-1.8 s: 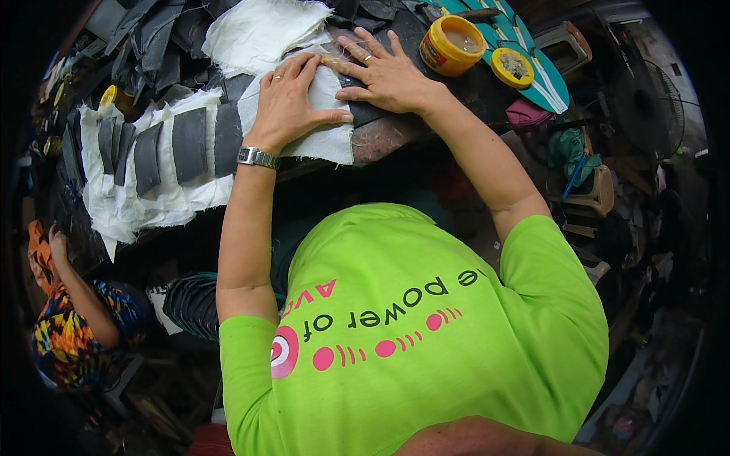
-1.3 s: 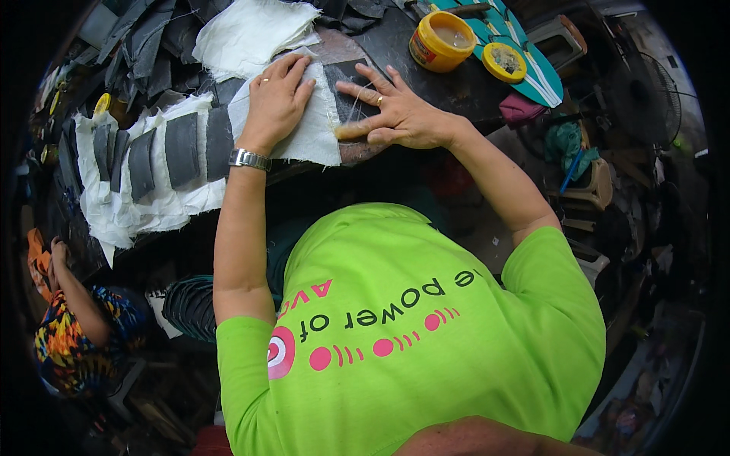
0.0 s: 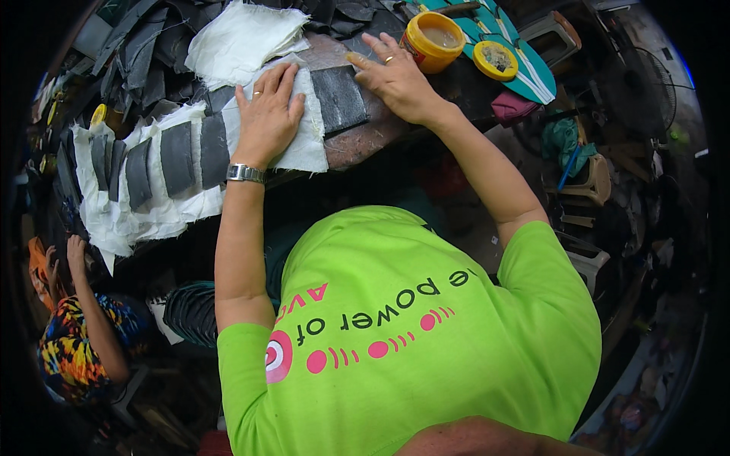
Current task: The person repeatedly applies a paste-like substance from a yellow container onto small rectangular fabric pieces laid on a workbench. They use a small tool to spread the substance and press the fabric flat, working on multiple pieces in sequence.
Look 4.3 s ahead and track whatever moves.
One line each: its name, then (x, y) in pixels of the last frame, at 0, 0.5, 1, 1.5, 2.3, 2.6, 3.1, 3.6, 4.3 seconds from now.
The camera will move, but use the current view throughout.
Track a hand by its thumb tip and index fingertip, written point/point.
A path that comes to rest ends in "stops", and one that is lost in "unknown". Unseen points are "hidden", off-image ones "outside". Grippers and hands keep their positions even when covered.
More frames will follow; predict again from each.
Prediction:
white fabric piece with black strip: (301, 117) (302, 119) (304, 116) (309, 118) (305, 124) (304, 123) (303, 119) (302, 117) (297, 101)
left hand: (298, 97)/(294, 66) (299, 96)/(295, 65) (299, 96)/(295, 65) (308, 92)/(307, 63) (300, 85)/(299, 62) (298, 83)/(299, 62) (306, 71)/(304, 52) (304, 51)/(299, 42) (297, 38)/(291, 31)
right hand: (357, 88)/(349, 55) (352, 84)/(356, 42) (336, 109)/(350, 64) (429, 20)/(435, 14) (313, 86)/(305, 59) (336, 115)/(318, 100) (334, 155)/(318, 118) stops

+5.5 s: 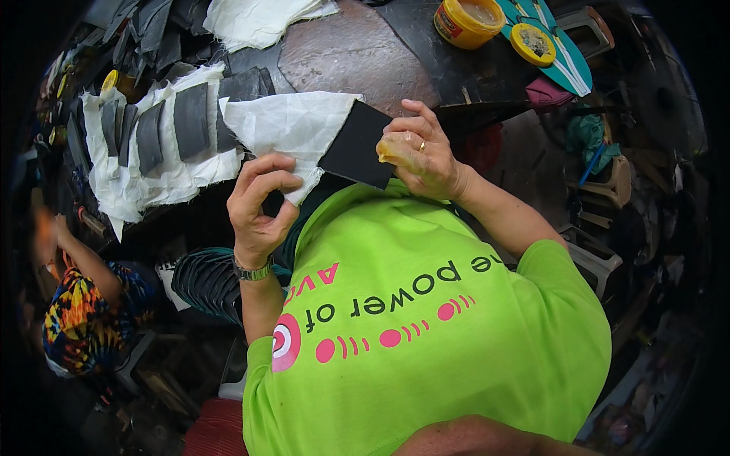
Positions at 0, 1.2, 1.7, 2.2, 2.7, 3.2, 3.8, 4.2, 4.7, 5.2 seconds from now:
white fabric piece with black strip: (314, 135) (206, 134) (212, 115) (212, 114) (191, 120) stops
white fabric piece with black strip: (265, 14) (265, 14) (265, 14) (265, 14) outside outside (332, 61) (339, 75) stops
left hand: (287, 197)/(293, 178) (173, 87)/(176, 74) (206, 52)/(208, 49) (199, 39)/(197, 29) (269, 41)/(259, 21) outside/(236, 7) (389, 83)/(376, 54) (372, 77)/(353, 35) (362, 111)/(339, 33) (353, 125)/(337, 33)
right hand: (389, 156)/(372, 146) (276, 124)/(261, 61) (304, 56)/outside outside outside (312, 5)/outside (478, 1)/outside outside (380, 65)/(365, 43) (378, 102)/(357, 72)

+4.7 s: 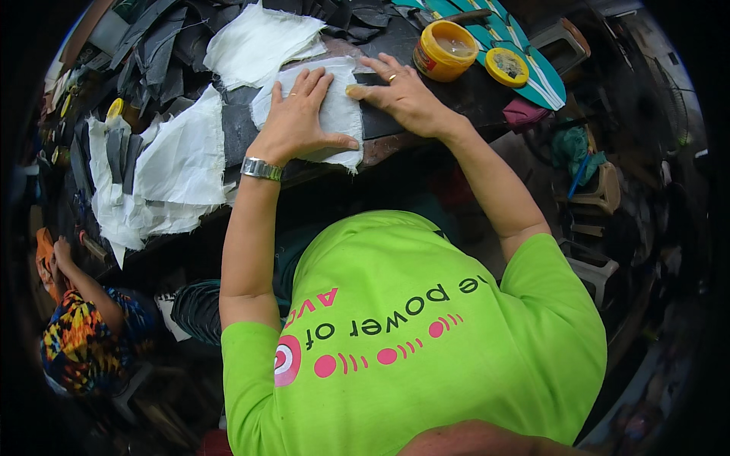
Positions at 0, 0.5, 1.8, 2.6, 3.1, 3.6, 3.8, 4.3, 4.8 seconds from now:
left hand: (351, 145)/(328, 72) (344, 160)/(326, 72) (338, 156)/(333, 73) (340, 145)/(330, 74) (335, 145)/(332, 70) (334, 98)/(323, 57) (320, 79)/(319, 56) stops
right hand: (366, 101)/(352, 81) (366, 136)/(346, 109) (391, 161)/(369, 142) (445, 71)/(440, 89) (384, 105)/(373, 81) (425, 90)/(388, 100) (345, 83)/(338, 65) (351, 97)/(336, 84) (367, 191)/(343, 162)

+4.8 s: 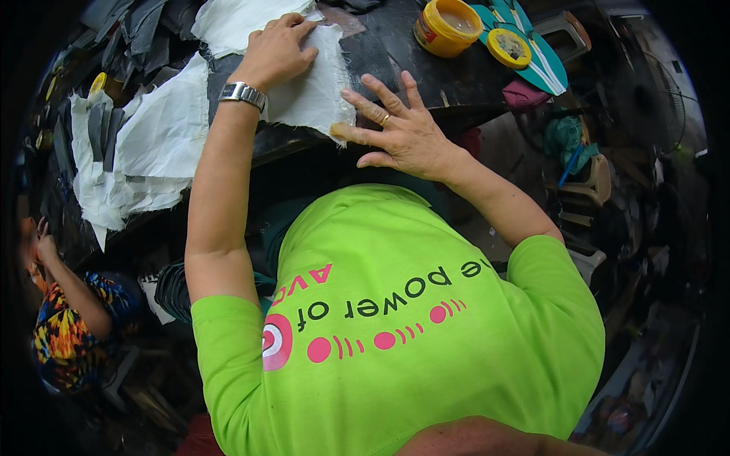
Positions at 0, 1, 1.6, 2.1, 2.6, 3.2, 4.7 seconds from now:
white fabric piece with black strip: (316, 88) (312, 92) (312, 92) (306, 143) (288, 145) (135, 172) (143, 125)
left hand: (309, 47)/(312, 22) (322, 40)/(314, 35) (209, 69)/(194, 39) (308, 180)/(292, 149) (312, 202)/(261, 157) (91, 195)/(89, 178) (151, 132)/(148, 117)
right hand: (358, 165)/(334, 133) (397, 39)/outside (328, 69)/(266, 11) (324, 95)/(272, 37) (315, 94)/(254, 28) (164, 122)/(120, 60) (160, 95)/(124, 57)

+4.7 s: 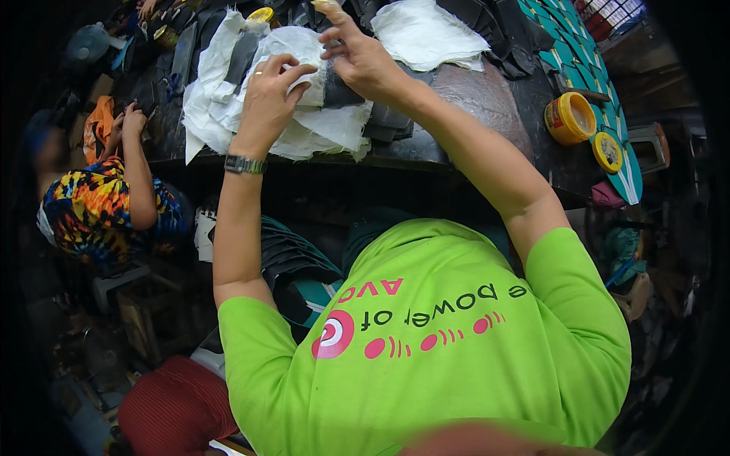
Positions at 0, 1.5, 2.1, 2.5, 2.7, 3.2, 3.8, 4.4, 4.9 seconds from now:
white fabric piece with black strip: (428, 32) (425, 24) (426, 11) (469, 121) (470, 129) (464, 132) (463, 135) (463, 113) (468, 114)
left hand: (307, 85)/(311, 71) (460, 28)/(440, 5) outside (509, 164)/(514, 138) (491, 130)/(491, 102) (471, 113)/(474, 87) (473, 103)/(474, 80) (471, 71)/(464, 64) (470, 120)/(486, 104)
right hand: (332, 59)/(319, 6) (466, 14)/outside (472, 11)/outside (570, 101)/(574, 84) (581, 98)/(576, 93) (507, 123)/(495, 103) (489, 163)/(477, 144) (487, 148)/(474, 125) (484, 168)/(474, 140)

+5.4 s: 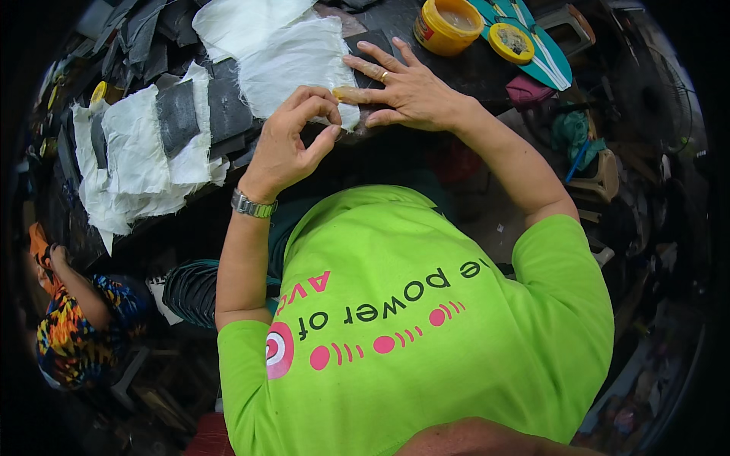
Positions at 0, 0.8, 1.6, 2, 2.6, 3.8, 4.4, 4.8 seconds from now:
white fabric piece with black strip: (311, 72) (312, 73) (317, 76) (319, 78) (318, 78) (311, 76) (313, 77) (298, 81)
left hand: (338, 132)/(336, 120) (313, 83)/(313, 76) (311, 73)/(300, 58) (326, 77)/(315, 53) (318, 75)/(311, 54) (259, 81)/(245, 62) (268, 83)/(265, 49) (248, 88)/(253, 51)
right hand: (366, 122)/(338, 96) (367, 149)/(338, 118) (455, 21)/(471, 27) (364, 64)/(350, 47) (376, 122)/(350, 96) (451, 1)/outside (433, 38)/(409, 61) (371, 75)/(362, 49)

